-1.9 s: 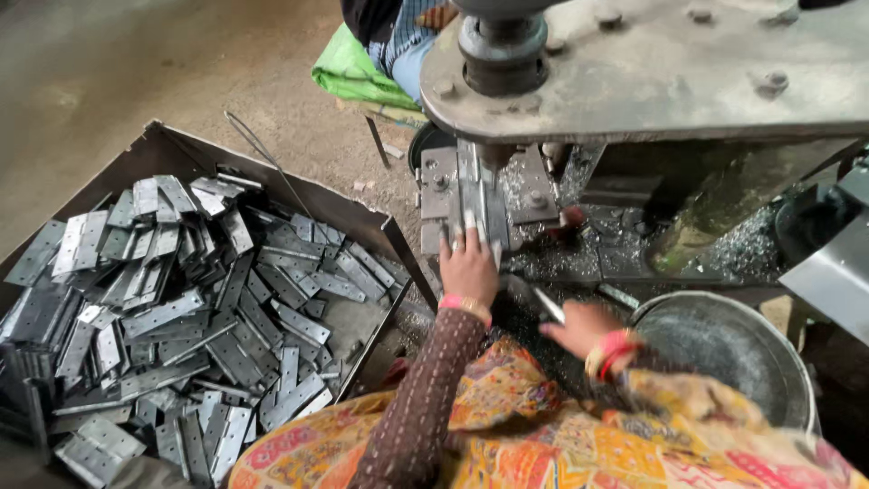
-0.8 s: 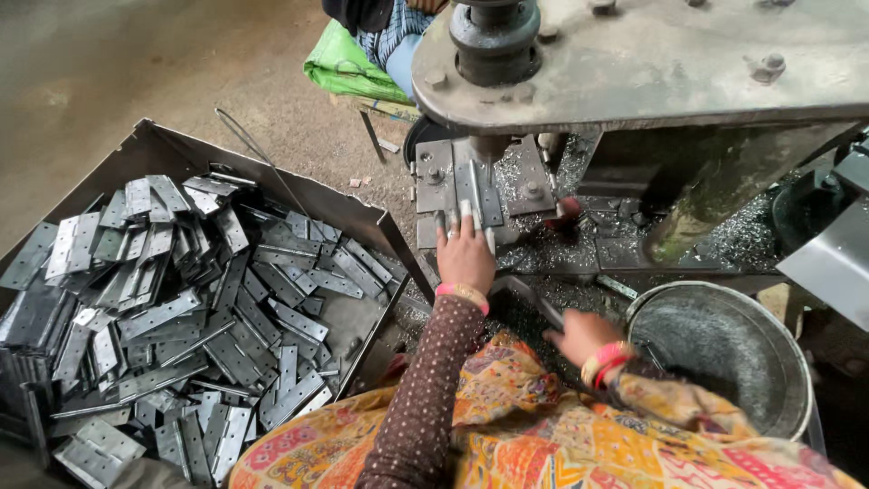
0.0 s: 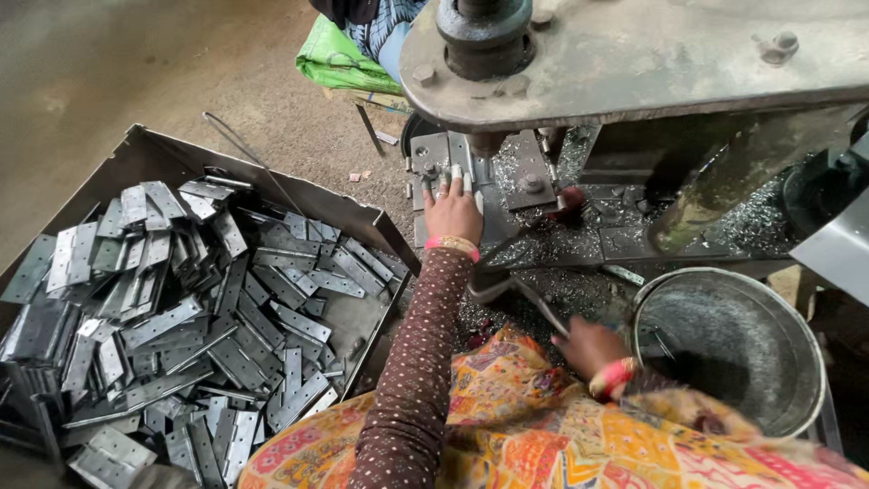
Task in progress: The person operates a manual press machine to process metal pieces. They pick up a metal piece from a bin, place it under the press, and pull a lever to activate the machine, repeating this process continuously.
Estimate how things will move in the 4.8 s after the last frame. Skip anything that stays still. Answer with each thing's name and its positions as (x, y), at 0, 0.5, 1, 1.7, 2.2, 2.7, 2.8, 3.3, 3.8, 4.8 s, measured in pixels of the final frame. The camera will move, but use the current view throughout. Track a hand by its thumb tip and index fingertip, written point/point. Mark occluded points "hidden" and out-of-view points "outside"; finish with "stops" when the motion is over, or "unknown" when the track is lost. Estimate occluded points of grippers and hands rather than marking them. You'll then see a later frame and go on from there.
steel hinge: (470, 166) (481, 211) (469, 197) (480, 205) (477, 192) (473, 186) (472, 178) (470, 170) (473, 158) (473, 158)
left hand: (469, 198)/(466, 196) (495, 255)/(484, 240) (468, 219)/(460, 218) (496, 223)/(474, 213) (484, 227)/(472, 219) (484, 220)/(468, 200) (481, 212)/(468, 204) (472, 226)/(470, 216) (475, 223)/(471, 215) (290, 298)/(279, 296)
right hand: (551, 337)/(573, 333) (543, 295)/(570, 260) (549, 291)/(571, 260) (547, 324)/(567, 308) (550, 325)/(571, 313) (548, 338)/(570, 324) (545, 329)/(568, 314) (544, 333)/(568, 319) (563, 346)/(588, 340) (564, 342)/(586, 331)

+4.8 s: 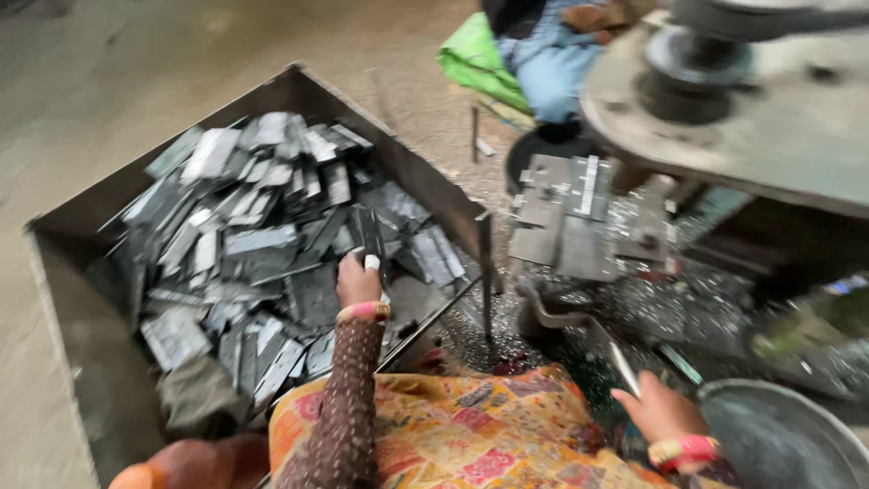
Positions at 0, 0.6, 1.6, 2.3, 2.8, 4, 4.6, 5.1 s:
bent metal press lever: (611, 350) (613, 352) (616, 337) (615, 346) (613, 338) (639, 339) (615, 338) (615, 338)
steel hinge: (368, 238) (561, 233) (594, 235) (600, 203) (598, 195) (594, 227) (600, 240) (598, 227)
left hand: (371, 257)/(361, 252) (543, 250)/(529, 215) (591, 274)/(579, 254) (591, 250)/(583, 247) (595, 236)/(579, 239) (595, 249)/(597, 233) (598, 269)/(581, 254) (579, 270)/(576, 248)
right hand: (617, 394)/(643, 392) (612, 392)/(639, 390) (619, 378)/(645, 372) (617, 385)/(638, 382) (613, 380)/(640, 377) (635, 353)/(681, 328) (616, 380)/(642, 368) (614, 380)/(640, 373)

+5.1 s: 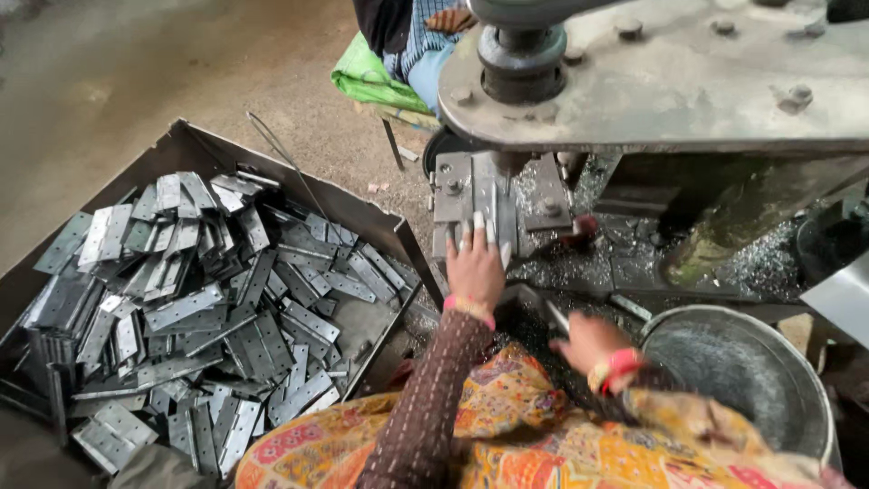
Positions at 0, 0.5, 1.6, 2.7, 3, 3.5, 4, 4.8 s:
bent metal press lever: (547, 306) (544, 321) (561, 326) (567, 315) (557, 320) (547, 317) (555, 316) (556, 323)
steel hinge: (494, 211) (491, 205) (500, 177) stops
steel hinge: hidden hidden hidden (293, 330) (326, 273) (492, 225) (503, 250) (506, 222)
left hand: (491, 253)/(485, 234) (500, 244)/(487, 228) (490, 238)/(487, 237) (309, 330)/(288, 334) (342, 279)/(316, 268) (478, 243)/(463, 207) (491, 274)/(473, 250) (512, 266)/(504, 256)
right hand: (554, 345)/(576, 331) (552, 357)/(573, 346) (569, 358)/(594, 361) (580, 356)/(607, 351) (568, 357)/(591, 352) (565, 363)/(588, 353) (565, 359)/(592, 348) (571, 366)/(591, 360)

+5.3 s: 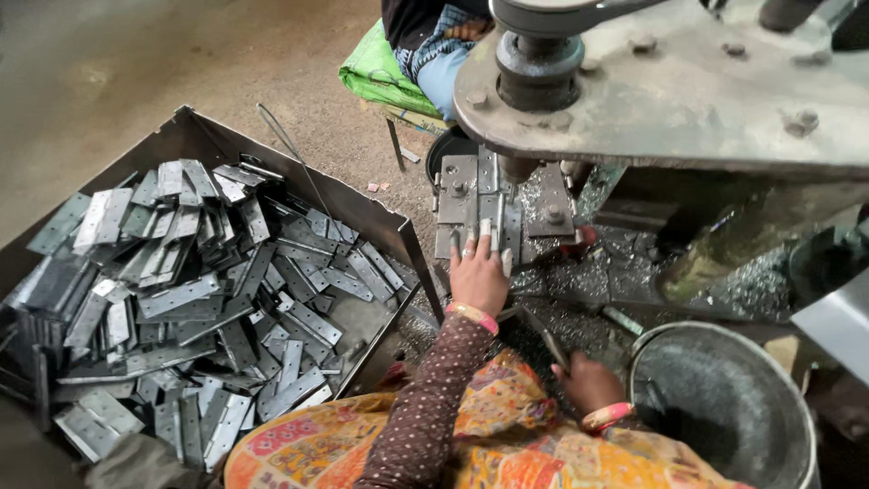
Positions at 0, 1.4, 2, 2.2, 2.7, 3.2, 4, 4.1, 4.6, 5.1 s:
bent metal press lever: (543, 333) (543, 328) (548, 319) (547, 308) (547, 308) (544, 310) (550, 318) (543, 324) (549, 323) (551, 313)
steel hinge: (498, 221) (500, 198) (497, 186) (506, 237) (498, 221) (495, 232) (504, 221) (503, 217) (503, 205) (504, 193)
left hand: (503, 256)/(497, 254) (502, 246)/(497, 244) (494, 233)/(490, 234) (515, 277)/(505, 260) (498, 237)/(497, 222) (499, 264)/(492, 247) (504, 261)/(497, 255) (500, 260)/(497, 254) (510, 241)/(499, 234) (507, 241)/(502, 240)
right hand: (557, 360)/(580, 360) (551, 367)/(577, 359) (552, 347)/(578, 339) (554, 316)/(586, 289) (558, 320)/(591, 291) (547, 356)/(574, 335) (558, 351)/(576, 344) (557, 363)/(570, 357) (557, 360)/(577, 359) (554, 349)/(575, 342)

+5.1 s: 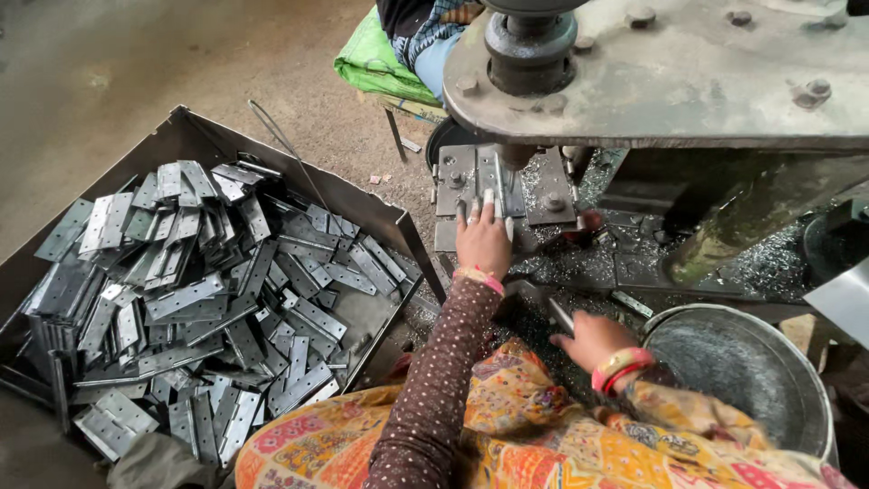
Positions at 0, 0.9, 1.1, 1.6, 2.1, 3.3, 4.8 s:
bent metal press lever: (551, 303) (553, 320) (544, 292) (512, 262) (512, 262) (544, 309) (546, 310)
steel hinge: hidden hidden hidden hidden (307, 294) (496, 210) (497, 180)
left hand: (503, 232)/(499, 231) (492, 246)/(487, 244) (423, 301)/(419, 284) (348, 309)/(354, 301) (315, 301)/(325, 296) (512, 233)/(489, 212) (500, 229)/(495, 226)
right hand: (555, 340)/(576, 332) (558, 355)/(586, 346) (565, 336)/(585, 304) (515, 350)/(530, 316) (467, 348)/(501, 318) (558, 347)/(578, 340) (555, 347)/(579, 336)

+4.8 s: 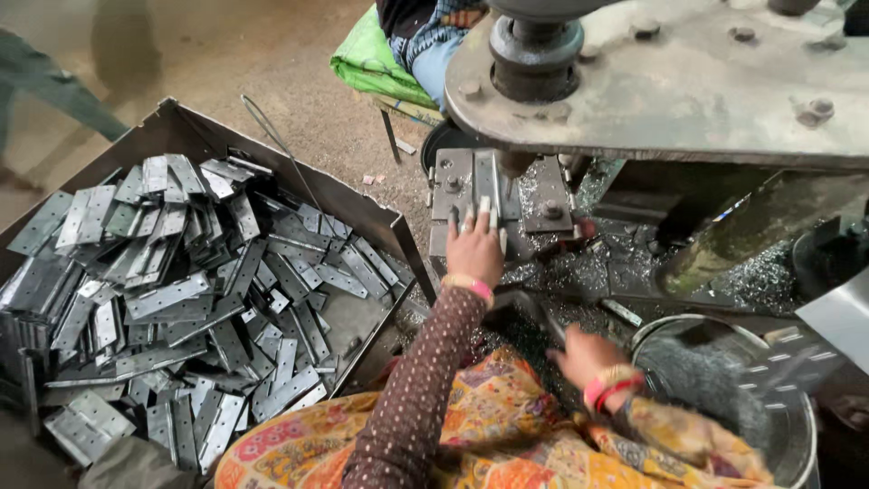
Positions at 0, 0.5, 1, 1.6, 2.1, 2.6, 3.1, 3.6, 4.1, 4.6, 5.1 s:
steel hinge: (496, 186) (494, 173) (511, 252) (469, 231) (493, 223) (491, 205) (493, 195) (492, 185) (487, 173) stops
left hand: (498, 237)/(493, 233) (488, 219)/(485, 216) (500, 282)/(500, 258) (466, 258)/(448, 230) (500, 256)/(486, 233) (497, 237)/(485, 226) (497, 244)/(489, 232) (494, 232)/(486, 231) (494, 249)/(490, 236) (323, 285)/(298, 288) (320, 278)/(299, 276)
right hand: (551, 355)/(574, 344) (548, 347)/(570, 346) (543, 318)/(582, 284) (540, 325)/(574, 292) (550, 371)/(568, 359) (550, 354)/(574, 343) (548, 352)/(573, 343) (547, 351)/(572, 342) (557, 364)/(585, 362) (578, 355)/(606, 354) (573, 355)/(600, 353)

